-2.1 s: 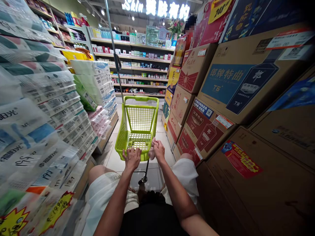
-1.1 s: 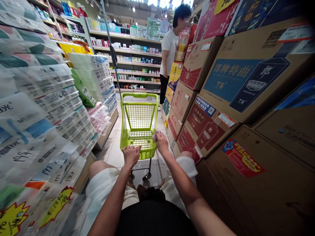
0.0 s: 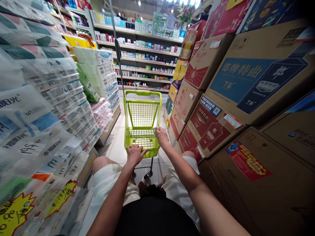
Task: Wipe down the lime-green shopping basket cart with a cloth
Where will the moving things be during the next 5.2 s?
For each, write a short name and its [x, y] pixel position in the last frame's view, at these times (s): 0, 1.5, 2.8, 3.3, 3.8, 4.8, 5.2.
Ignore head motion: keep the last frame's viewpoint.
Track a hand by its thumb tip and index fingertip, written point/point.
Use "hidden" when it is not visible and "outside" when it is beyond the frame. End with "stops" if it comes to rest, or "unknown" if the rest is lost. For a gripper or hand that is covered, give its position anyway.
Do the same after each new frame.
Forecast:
lime-green shopping basket cart: [142, 127] [140, 127] [132, 130] stops
small pale pink cloth: [156, 132] [164, 138] [161, 142] [165, 139] [166, 140] [163, 150] [163, 147]
left hand: [146, 147]/[142, 152] [149, 141]/[147, 144] [147, 141]/[147, 145] [152, 143]/[150, 147] [144, 138]/[143, 143] [146, 138]/[145, 143] [141, 137]/[140, 141]
right hand: [156, 135]/[153, 133] [168, 143]/[162, 140] [165, 154]/[158, 146] [169, 149]/[162, 142] [169, 146]/[162, 140] [167, 158]/[160, 152] [166, 158]/[160, 151]

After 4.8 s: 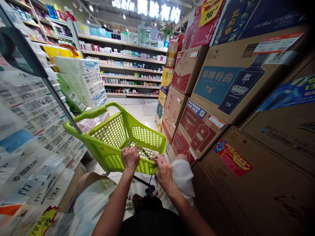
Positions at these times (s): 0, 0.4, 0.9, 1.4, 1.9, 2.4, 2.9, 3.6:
small pale pink cloth: [156, 157] [156, 154] [150, 156] [151, 151] [154, 156] [151, 162] [157, 151] [158, 142]
left hand: [138, 147]/[137, 151] [132, 146]/[132, 150] [128, 145]/[129, 149] [138, 145]/[138, 148] [140, 147]/[140, 151] [136, 148]/[136, 151] [143, 149]/[143, 153] [137, 157]/[140, 156]
right hand: [160, 165]/[153, 159] [159, 165]/[154, 158] [153, 164]/[147, 159] [152, 163]/[147, 153] [157, 162]/[155, 157] [161, 164]/[155, 162] [163, 155]/[155, 152] [163, 148]/[156, 143]

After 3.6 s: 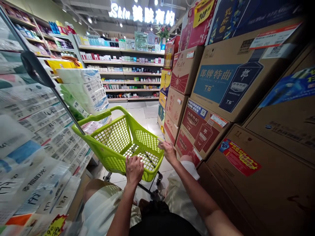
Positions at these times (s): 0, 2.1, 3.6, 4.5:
small pale pink cloth: [161, 145] [161, 153] stops
left hand: [140, 162]/[143, 160] [152, 163]/[147, 167] stops
right hand: [166, 150]/[159, 146] [161, 156]/[159, 150] [161, 158]/[159, 152] [160, 160]/[159, 153]

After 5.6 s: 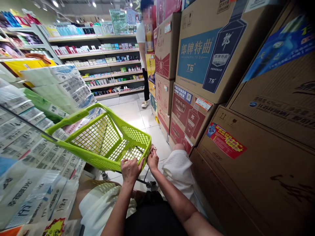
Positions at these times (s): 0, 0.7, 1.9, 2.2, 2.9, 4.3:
lime-green shopping basket cart: [105, 140] [104, 140] [102, 140] [102, 140] [111, 141] [118, 139]
small pale pink cloth: [151, 150] [151, 143] [139, 150] [146, 143] [144, 139] [139, 131]
left hand: [141, 159]/[137, 164] [137, 158]/[136, 155] [122, 145]/[125, 152] [119, 142]/[118, 147] [118, 143]/[117, 149] [117, 138]/[115, 142]
right hand: [151, 154]/[150, 147] [149, 151]/[145, 144] [143, 155]/[135, 154] [148, 146]/[142, 144] [145, 141]/[142, 138] [142, 138]/[138, 135]

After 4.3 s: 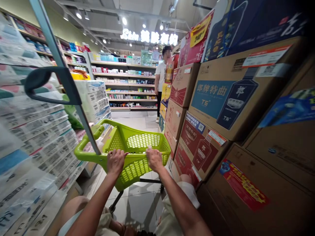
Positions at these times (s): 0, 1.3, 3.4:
small pale pink cloth: [149, 150] [167, 154] [159, 161]
left hand: [129, 152]/[125, 156] [122, 154]/[116, 158] [122, 155]/[117, 160]
right hand: [151, 158]/[147, 153] [165, 158]/[167, 152] [167, 155]/[170, 152]

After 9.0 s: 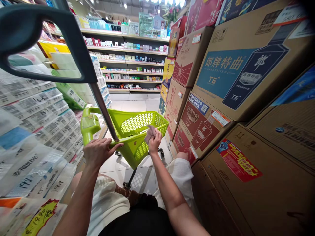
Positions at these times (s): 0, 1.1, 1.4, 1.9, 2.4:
small pale pink cloth: [150, 134] [121, 137] [139, 138] [142, 136] [142, 142]
left hand: [119, 143]/[108, 149] [112, 141]/[110, 147] [114, 140]/[110, 147] stops
right hand: [154, 136]/[152, 130] [127, 145]/[119, 137] [140, 143]/[141, 135] [143, 142]/[140, 137] [142, 150]/[139, 144]

